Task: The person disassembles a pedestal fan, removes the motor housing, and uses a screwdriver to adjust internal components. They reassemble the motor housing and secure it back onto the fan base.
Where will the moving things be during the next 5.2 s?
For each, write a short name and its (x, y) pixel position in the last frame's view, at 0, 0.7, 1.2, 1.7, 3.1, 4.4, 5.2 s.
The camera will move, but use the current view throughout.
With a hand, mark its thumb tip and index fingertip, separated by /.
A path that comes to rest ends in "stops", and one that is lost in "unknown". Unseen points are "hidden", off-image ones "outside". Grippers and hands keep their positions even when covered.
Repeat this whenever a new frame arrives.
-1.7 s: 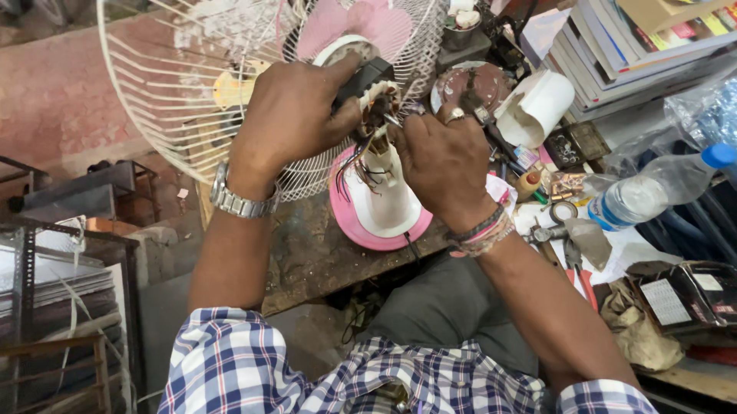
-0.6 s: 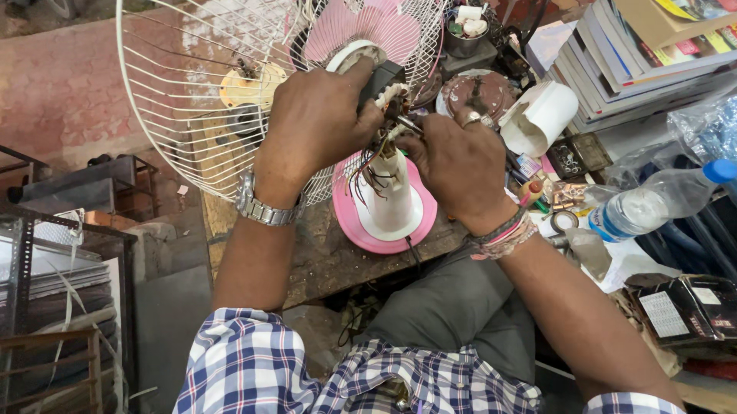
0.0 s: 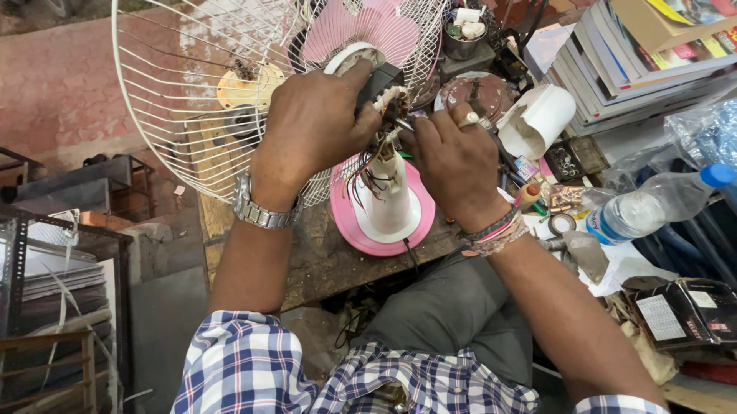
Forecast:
pink and white fan with wire guard and exposed motor: (378, 89) (378, 89) (377, 88) (377, 89) (364, 103) (376, 32) (385, 83)
left hand: (370, 110)/(367, 67) (366, 109)/(368, 61) (367, 111)/(367, 63) (368, 111)/(366, 70) (336, 119)/(362, 73) (350, 13)/outside (361, 89)/(377, 53)
right hand: (403, 134)/(421, 132) (401, 147)/(421, 133) (403, 142)/(420, 135) (404, 143)/(418, 134) (398, 264)/(404, 258) stops

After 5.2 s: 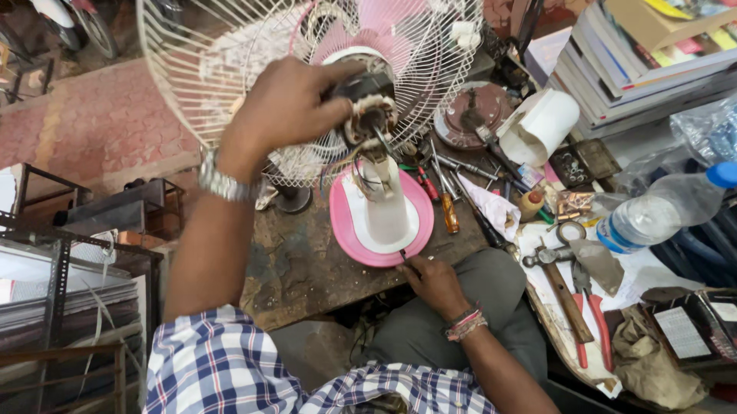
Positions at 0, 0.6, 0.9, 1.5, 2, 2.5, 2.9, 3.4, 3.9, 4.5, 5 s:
pink and white fan with wire guard and exposed motor: (366, 98) (358, 103) (356, 118) stops
dark metal motor end housing: (411, 148) (411, 148) (411, 148) (411, 148) (411, 148) (411, 148) (411, 144) (442, 161) (466, 164) (495, 216) (450, 246)
screwdriver with red and green handle: (425, 181) (425, 181) (425, 181) (425, 181) (425, 181) (425, 181) (425, 181) (425, 181) (439, 222) (451, 216) (446, 204)
left hand: (341, 104)/(356, 71) (338, 114)/(343, 79) (320, 135)/(297, 94) (381, 258)/(374, 247) (429, 294)/(426, 284) (437, 264)/(438, 257) (442, 293)/(442, 284) (440, 274)/(443, 265) (447, 261)/(433, 244) (455, 222)/(447, 223) (427, 244)/(434, 235)
right hand: (401, 271)/(407, 267) (399, 272)/(406, 269) (403, 272)/(411, 270) (417, 260)/(423, 249) (414, 161)/(432, 133) (418, 156)/(432, 132) (405, 159)/(415, 129) (442, 147)/(442, 145) (486, 158)/(478, 156) (484, 226)/(513, 202) (447, 269)/(469, 228)

